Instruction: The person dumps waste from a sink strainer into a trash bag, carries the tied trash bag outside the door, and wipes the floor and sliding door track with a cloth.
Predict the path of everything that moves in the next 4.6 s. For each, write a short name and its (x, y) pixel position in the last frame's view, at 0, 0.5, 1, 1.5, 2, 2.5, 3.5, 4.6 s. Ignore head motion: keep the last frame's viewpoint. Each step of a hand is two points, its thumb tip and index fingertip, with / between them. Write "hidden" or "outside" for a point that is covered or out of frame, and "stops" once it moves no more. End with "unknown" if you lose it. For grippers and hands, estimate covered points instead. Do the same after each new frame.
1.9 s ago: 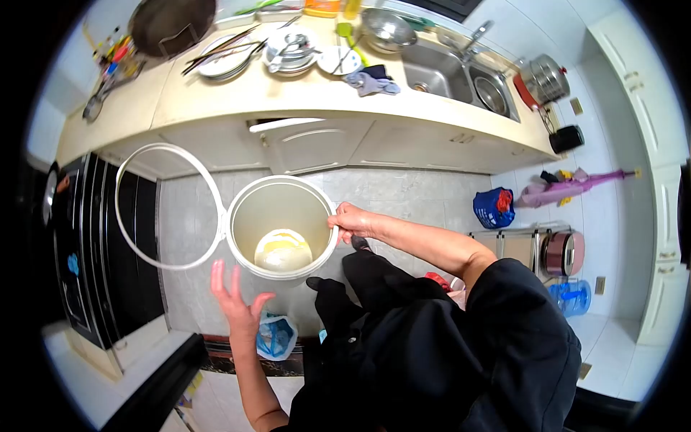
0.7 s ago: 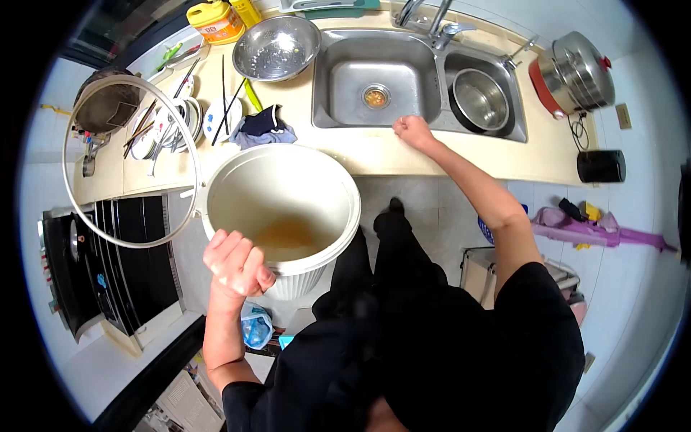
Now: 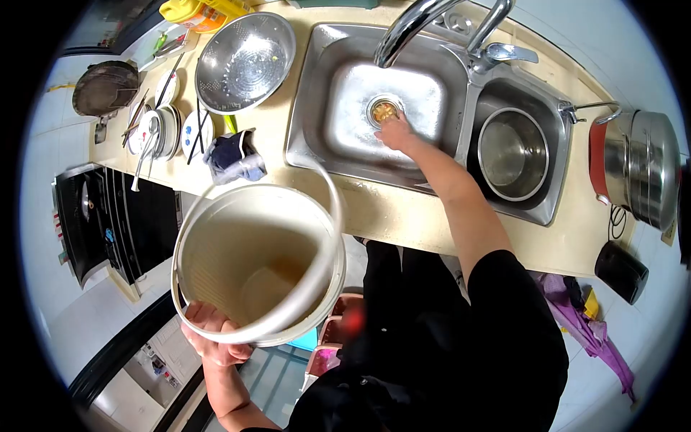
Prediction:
white plastic trash bin with hinged rim: (261, 266) (278, 213) (282, 185) (283, 168) (306, 172) (328, 171) (322, 172) (271, 206)
small metal sink strainer: (384, 111) (383, 112) (382, 111) (387, 109) (412, 107) (417, 127) (415, 133) hidden
left hand: (235, 334)/(230, 331) (242, 292)/(241, 285) (240, 257)/(239, 267) (236, 228)/(242, 232) (316, 123)/(291, 142) (357, 92)/(326, 109) (315, 191)/(266, 161) (268, 290)/(271, 301)
right hand: (377, 134)/(386, 129) (377, 134)/(386, 130) (375, 132)/(380, 119) (383, 122)/(381, 115) (409, 122)/(408, 122) (417, 147)/(415, 150) (415, 149)/(415, 152) (406, 141)/(403, 140)

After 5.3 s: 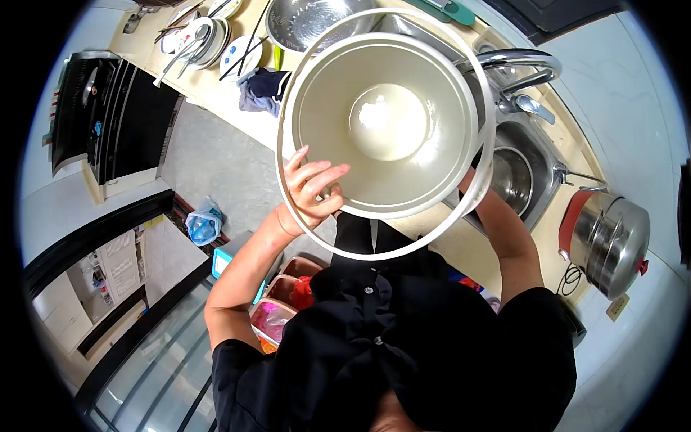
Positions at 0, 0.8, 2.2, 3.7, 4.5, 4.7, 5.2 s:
white plastic trash bin with hinged rim: (381, 125) (366, 110) (400, 103) (395, 105) (374, 157) (366, 159) (369, 160)
small metal sink strainer: hidden hidden (456, 159) (448, 159) (355, 139) (329, 155) (349, 143)
left hand: (330, 186)/(330, 201) (339, 166)/(338, 174) (372, 171)/(392, 157) (380, 121)/(364, 127) (361, 186)/(342, 153) (365, 185)/(324, 155) (361, 182)/(369, 171)
right hand: (436, 141)/(434, 131) (449, 129)/(447, 128) (457, 182)/(450, 175) (455, 183)/(449, 183) (387, 158)/(363, 156) (360, 177)/(337, 177) (371, 176)/(355, 168)

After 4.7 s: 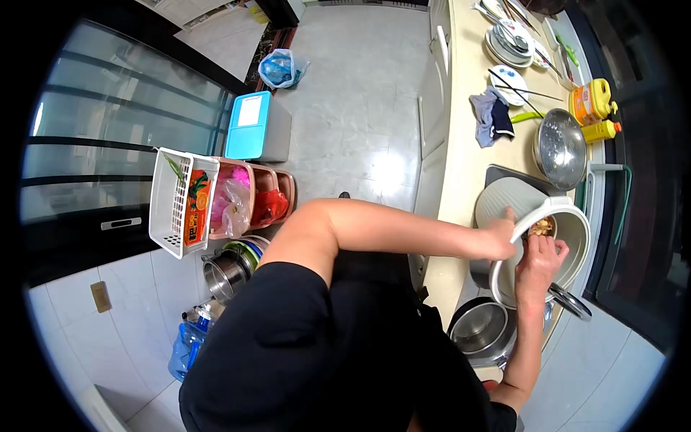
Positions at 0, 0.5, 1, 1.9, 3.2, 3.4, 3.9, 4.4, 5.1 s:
white plastic trash bin with hinged rim: (529, 244) (539, 250) (539, 252) (319, 109) (321, 63) stops
small metal sink strainer: (542, 228) (543, 233) (544, 231) (326, 84) (316, 52) (319, 54) (315, 56) (276, 60) (275, 78)
left hand: (509, 250)/(503, 205) (521, 249)/(518, 247) (530, 231)/(522, 222) (290, 128)/(299, 124) (314, 75)/(312, 76) (315, 78)/(313, 79) (272, 63)/(272, 57) (269, 71)/(270, 69) (269, 74)/(270, 72)
right hand: (532, 250)/(532, 238) (525, 254)/(530, 243) (525, 250)/(527, 244) (331, 104)/(327, 100) (317, 57)/(315, 55) (320, 59)/(319, 58) (315, 62)/(314, 60) (278, 64)/(277, 63) (278, 71)/(279, 75)

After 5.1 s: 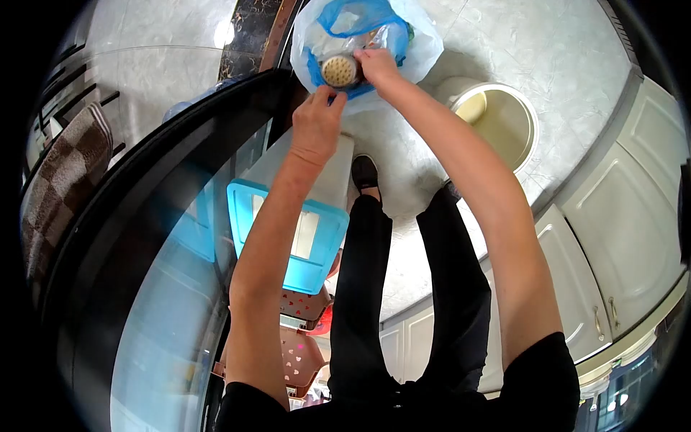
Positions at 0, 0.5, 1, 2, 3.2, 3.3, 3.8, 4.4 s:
small metal sink strainer: (341, 71) (353, 62) (343, 78) (319, 102) (331, 114) (328, 119) (314, 123) (305, 110)
blue and white plastic trash bag: (362, 48) (362, 56) (359, 67) (343, 82) (335, 79) stops
left hand: (336, 107)/(342, 98) (319, 95)/(303, 99) (322, 108)/(327, 112) (311, 131)/(311, 128) (322, 150)/(295, 106) (329, 151)/(312, 103) (324, 137)/(307, 106) (321, 122)/(292, 96)
right hand: (353, 49)/(354, 59) (372, 53)/(365, 58) (361, 81)/(355, 78) (340, 96)/(334, 109) (358, 134)/(347, 126) (356, 136)/(345, 129) (337, 113)/(321, 104) (326, 65)/(319, 57)

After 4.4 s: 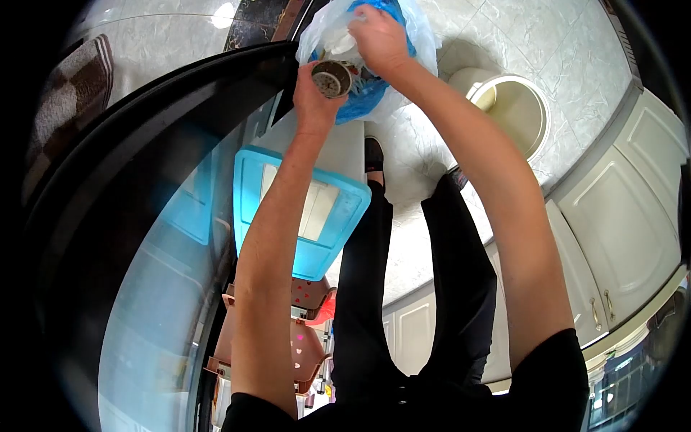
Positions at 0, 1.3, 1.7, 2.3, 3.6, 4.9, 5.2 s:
white plastic trash bin with hinged rim: (505, 116) (505, 116) (505, 116) (505, 116) (505, 116) (520, 126) (560, 192)
small metal sink strainer: (330, 79) (356, 75) (353, 95) (349, 116) (287, 104) (402, 154) (420, 186)
crumpled white tissue: (343, 43) (360, 55) (361, 70) (361, 101) hidden hidden hidden
left hand: (346, 93)/(318, 62) (364, 73)/(354, 49) (371, 92)/(349, 61) (355, 111)/(342, 84) (316, 108)/(280, 83) (419, 183)/(399, 130) (436, 217)/(425, 162)
right hand: (360, 35)/(352, 27) (361, 92)/(352, 76) (365, 98)/(358, 90) (366, 104)/(359, 94) (384, 98)/(378, 93) (499, 156)/(492, 159) (535, 212)/(526, 214)

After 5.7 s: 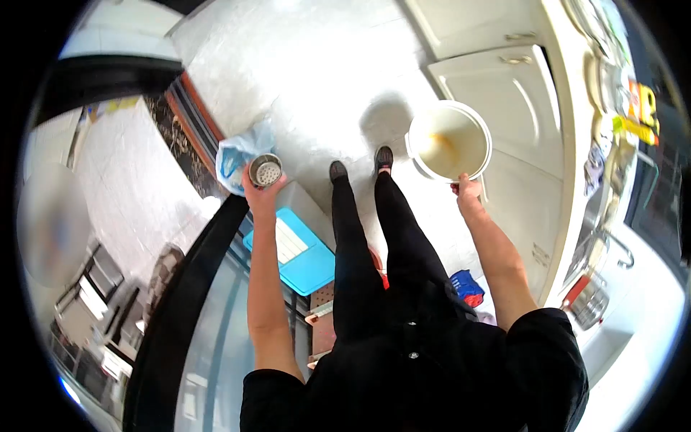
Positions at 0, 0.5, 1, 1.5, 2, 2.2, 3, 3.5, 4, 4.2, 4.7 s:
white plastic trash bin with hinged rim: (448, 141) (509, 207) (530, 270) (538, 318) (578, 321) (582, 311) (607, 303) (638, 286) (638, 260) (636, 259) (616, 239)
small metal sink strainer: (266, 171) (422, 145) (597, 247) (601, 242) (579, 207) (576, 207) (596, 224) hidden hidden hidden hidden
left hand: (283, 178)/(255, 162) (419, 160)/(404, 123) (581, 244)/(595, 217) (588, 235)/(600, 226) (569, 207)/(577, 197) (566, 206)/(573, 199) (607, 211)/(605, 195) (612, 177)/(604, 161) (619, 184)/(615, 177) (620, 195)/(618, 186) (619, 209)/(623, 203)
right hand: (461, 171)/(457, 179) (483, 223)/(477, 228) (503, 273)/(498, 276) (512, 332)/(508, 334) (554, 346)/(552, 347) (559, 338)/(557, 339) (581, 328)/(580, 329) (604, 294)/(601, 292) (606, 257)/(602, 257) (605, 256)/(601, 256) (588, 235)/(583, 236)

